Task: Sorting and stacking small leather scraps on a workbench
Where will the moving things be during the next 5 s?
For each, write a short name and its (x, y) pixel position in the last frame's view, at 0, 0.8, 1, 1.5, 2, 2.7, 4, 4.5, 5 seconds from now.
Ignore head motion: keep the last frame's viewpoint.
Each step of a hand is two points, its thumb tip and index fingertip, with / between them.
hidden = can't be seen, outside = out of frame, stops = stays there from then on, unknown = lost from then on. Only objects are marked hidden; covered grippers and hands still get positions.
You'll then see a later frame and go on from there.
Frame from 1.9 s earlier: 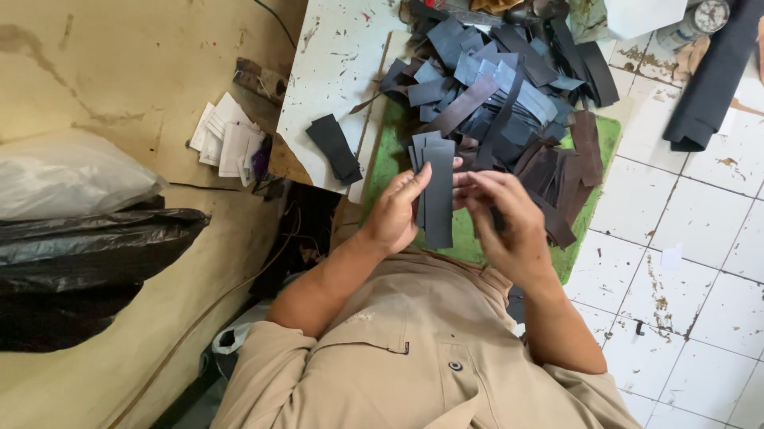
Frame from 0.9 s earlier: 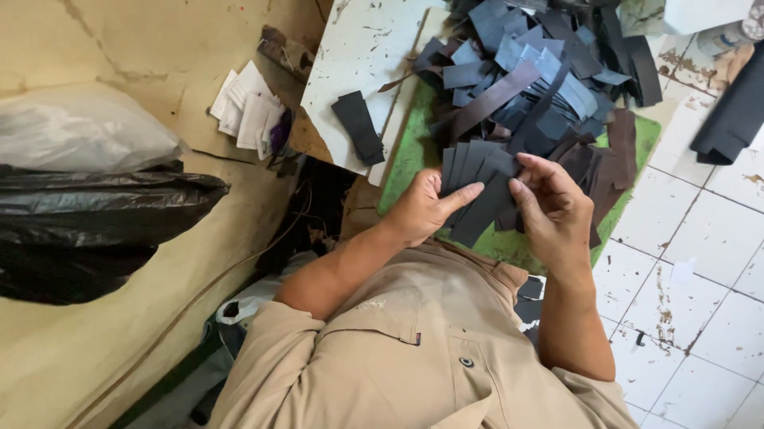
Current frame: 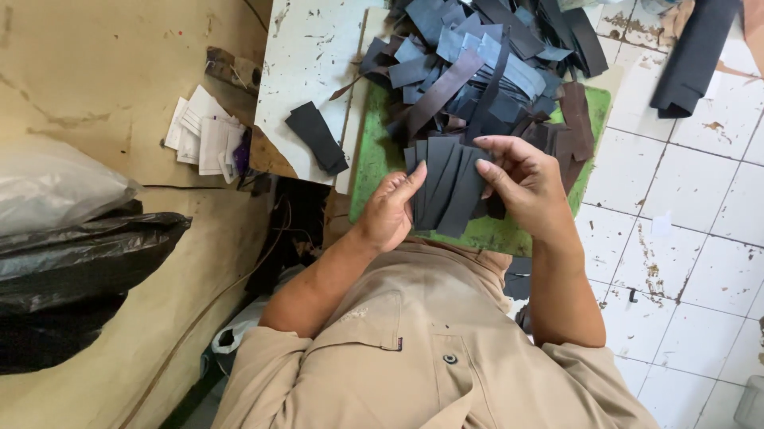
stack of black leather rectangles: (445, 184) (451, 189) (453, 184) (423, 187) (418, 192) (313, 59) (308, 25) stops
long brown leather strip: (444, 91) (444, 91) (444, 91) (444, 91) (444, 91) (444, 91) (444, 91) (431, 89) (398, 113)
long black leather offcut: (489, 92) (489, 92) (489, 92) (489, 92) (489, 92) (489, 92) (489, 92) (485, 107) (502, 153)
left hand: (417, 174)/(430, 180) (466, 208)/(470, 177) (421, 195)/(437, 165) (399, 187)/(408, 172) (403, 193)/(411, 180) (289, 72)/(282, 44) (384, 77)/(372, 57) (400, 105)/(407, 94) (377, 109)/(382, 117)
right hand: (482, 162)/(481, 143) (469, 175)/(479, 144) (464, 190)/(473, 154) (455, 199)/(452, 190) (446, 200)/(440, 196) (459, 201)/(458, 182) (527, 115)/(534, 92) (486, 99)/(487, 87) (533, 139)/(539, 124)

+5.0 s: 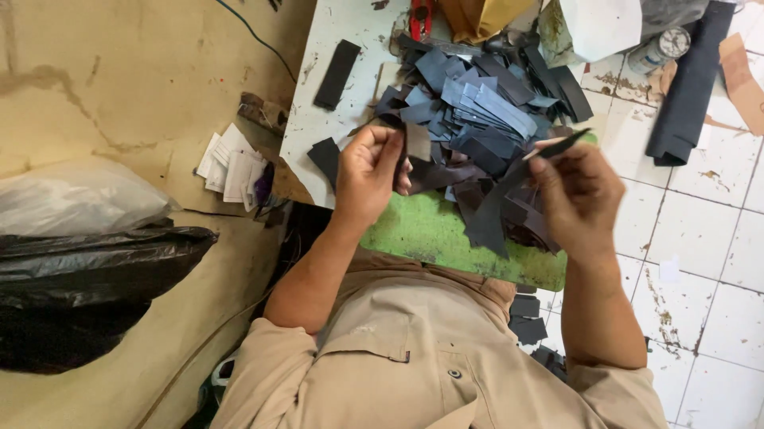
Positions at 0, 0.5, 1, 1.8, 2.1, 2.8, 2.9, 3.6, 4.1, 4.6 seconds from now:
long brown leather strip: (415, 143) (438, 187) (404, 176) (390, 67) (384, 25) (387, 65) stops
long black leather offcut: (507, 185) (472, 215) (472, 215) (472, 215) (472, 215) (453, 206) (453, 220) hidden hidden hidden
short dark brown leather piece: hidden hidden hidden hidden hidden hidden hidden (491, 217) (491, 217) (472, 204)
left hand: (399, 137)/(403, 145) (436, 183)/(442, 186) (363, 137)/(357, 134) unknown
right hand: (533, 163)/(538, 150) (443, 190)/(449, 136) (442, 223)/(442, 225) (410, 232)/(411, 233) (413, 232)/(416, 234) (474, 241)/(487, 220) (463, 244)/(473, 221) (513, 407)/(516, 408) (528, 261)/(536, 247) (472, 230)/(486, 204)

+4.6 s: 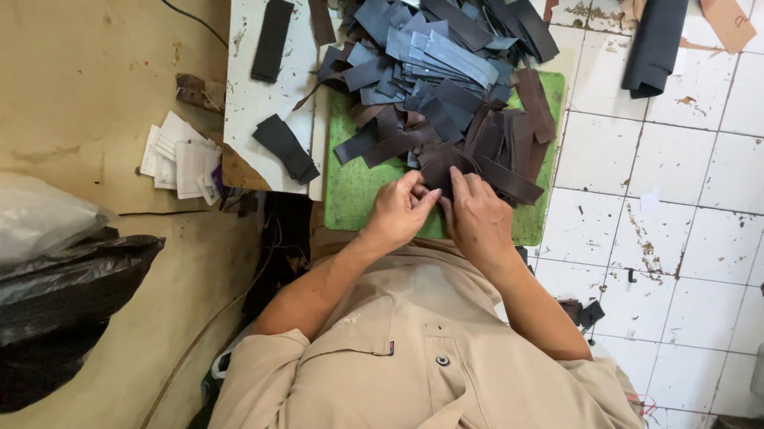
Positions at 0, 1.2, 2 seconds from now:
short dark brown leather piece: (438, 170) (411, 183) (395, 189)
left hand: (436, 196)/(430, 187) (408, 195)/(408, 192) (400, 204)/(403, 183)
right hand: (443, 198)/(455, 168) (425, 200)/(440, 165) (416, 211)/(419, 187)

